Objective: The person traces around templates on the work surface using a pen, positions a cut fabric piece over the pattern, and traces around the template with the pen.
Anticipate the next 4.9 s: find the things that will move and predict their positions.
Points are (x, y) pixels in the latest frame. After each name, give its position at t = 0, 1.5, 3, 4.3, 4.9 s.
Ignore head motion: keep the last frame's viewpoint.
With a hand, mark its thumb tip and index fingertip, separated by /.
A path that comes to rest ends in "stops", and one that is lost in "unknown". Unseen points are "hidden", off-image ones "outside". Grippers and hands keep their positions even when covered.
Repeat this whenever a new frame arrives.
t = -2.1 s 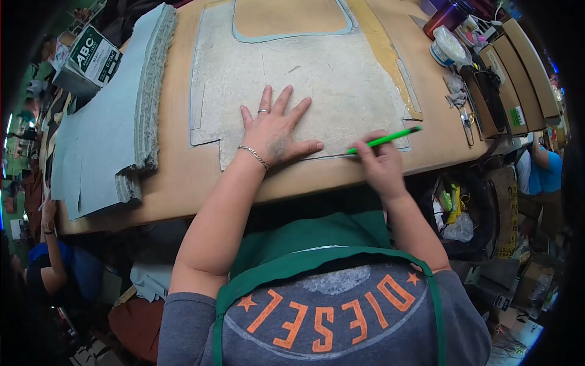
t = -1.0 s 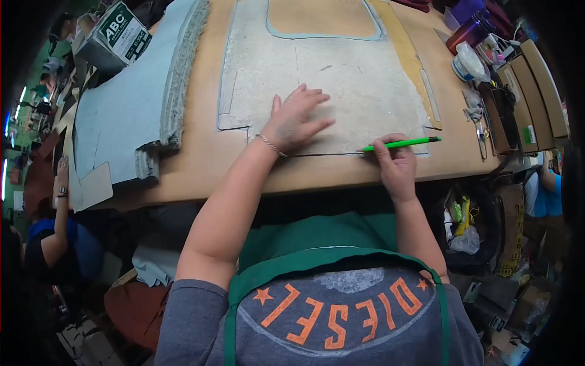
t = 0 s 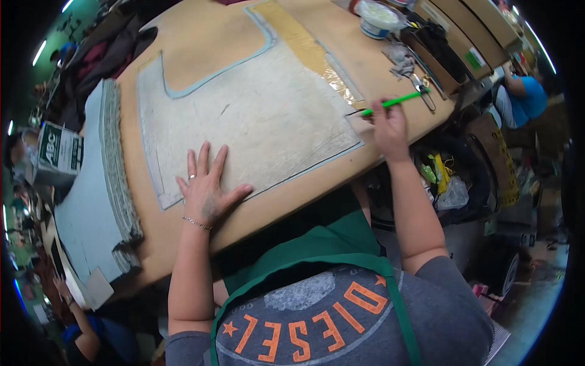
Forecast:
green pencil: (391, 102) (405, 131) (196, 152) (142, 175) (138, 163)
left hand: (248, 190)/(223, 150) (320, 143)/(321, 125) (169, 191)/(144, 166) (216, 152)/(198, 125) (214, 146)/(198, 124)
right hand: (374, 101)/(374, 103) (382, 131)/(381, 132) (188, 160)/(190, 159) (145, 201)/(151, 190) (140, 188)/(147, 177)

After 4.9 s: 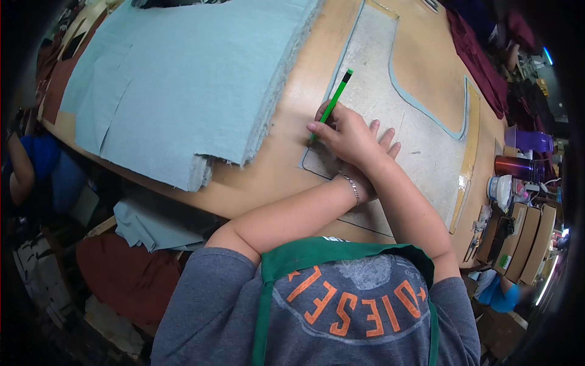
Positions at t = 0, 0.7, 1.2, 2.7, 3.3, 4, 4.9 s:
green pencil: (333, 103) (370, 11) outside (373, 11) (441, 58) (453, 111) outside
left hand: (395, 174)/(399, 141) (393, 182)/(396, 144) (393, 183)/(396, 143) (383, 156)/(379, 116) (387, 156)/(382, 117) (397, 31)/(387, 15) (391, 27)/(386, 14)
right hand: (309, 128)/(322, 123) (353, 20)/(358, 21) outside (356, 19)/(360, 19) (424, 47)/(424, 53) (445, 98)/(442, 98) outside

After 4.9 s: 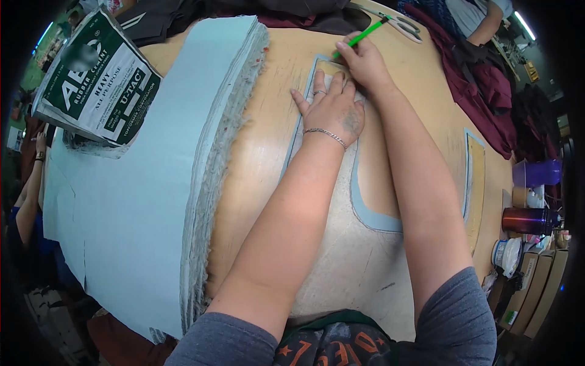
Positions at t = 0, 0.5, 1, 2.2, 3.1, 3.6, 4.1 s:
green pencil: (361, 36) (389, 46) (402, 72) (391, 239) (392, 54) (443, 244) (411, 210)
right hand: (339, 44)/(344, 44) (367, 53)/(371, 55) (377, 69)/(381, 72) (362, 228)/(370, 224) (373, 66)/(378, 66) (414, 238)/(420, 237) (380, 218)/(384, 214)

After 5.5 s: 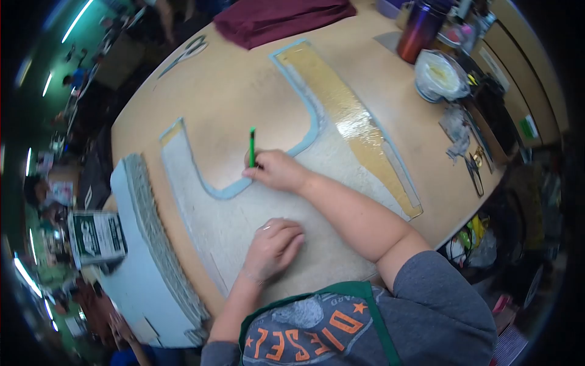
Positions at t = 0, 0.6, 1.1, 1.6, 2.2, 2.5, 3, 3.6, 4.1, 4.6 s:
green pencil: (252, 151) (245, 158) (280, 140) (296, 63) (277, 64) (235, 151) (288, 129) (267, 36) (291, 25) (303, 23)
left hand: (299, 238)/(300, 231) (325, 199)/(306, 167) (328, 206)/(309, 172) (331, 201)/(307, 166) (329, 201)/(305, 167) (329, 206)/(311, 174) (328, 204)/(307, 170) (329, 201)/(307, 166) (312, 114)/(301, 96) (303, 76)/(287, 60)
right hand: (246, 173)/(250, 169) (234, 183)/(238, 179) (266, 164)/(268, 159) (297, 82)/(299, 78) (261, 81)/(265, 79) (227, 175)/(231, 172) (277, 152)/(280, 148) (265, 51)/(268, 48) (273, 33)/(282, 34) (290, 31)/(299, 29)

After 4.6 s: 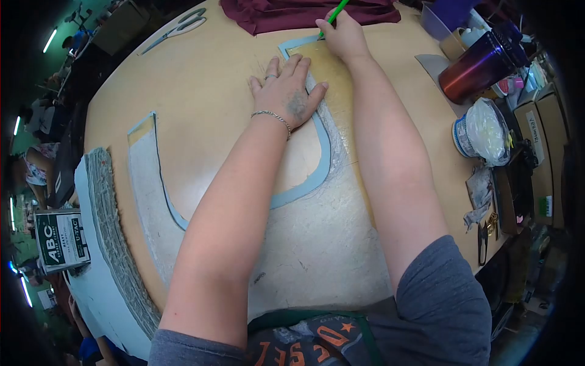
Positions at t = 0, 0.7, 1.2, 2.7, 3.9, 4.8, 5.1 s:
green pencil: (335, 15) (368, 26) (376, 37) (416, 116) (448, 309) (397, 270) (441, 265)
U-shaped cardboard template: (292, 252) (292, 252) (292, 252) (292, 252) (292, 252) (265, 237) (285, 233)
left hand: (322, 86)/(304, 59) (338, 101)/(304, 58) unknown
right hand: (315, 21)/(327, 21) (342, 28)/(348, 29) (352, 45)/(358, 44) (396, 127)/(401, 124) (435, 321)/(435, 316) (388, 294)/(405, 257) (420, 287)/(434, 259)

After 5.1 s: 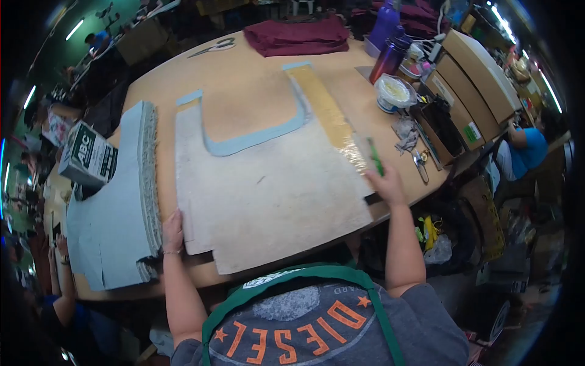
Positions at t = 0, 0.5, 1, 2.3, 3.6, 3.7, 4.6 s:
green pencil: (376, 157) (366, 151) (372, 148) (382, 139) hidden hidden (339, 180)
U-shaped cardboard template: (272, 188) (306, 186) (312, 174) (339, 159) (344, 210) (277, 184) (356, 158)
light blue fabric piece: (258, 138) (279, 135) (215, 186) (165, 330) stops
light blue fabric piece: (110, 215) (110, 215) (110, 215) (110, 215) (224, 132) (256, 127) (274, 201)
left hand: (178, 212)/(181, 208) (200, 209)/(184, 206) (198, 206)/(183, 207) outside (219, 198)/(206, 166) (251, 204)/(237, 171) (208, 240)/(204, 239)
right hand: (365, 173)/(372, 158) (371, 158)/(378, 154) (369, 155)/(378, 153) (380, 149)/(389, 149) (369, 158)/(374, 156) (370, 160)/(374, 159) (338, 195)/(349, 186)

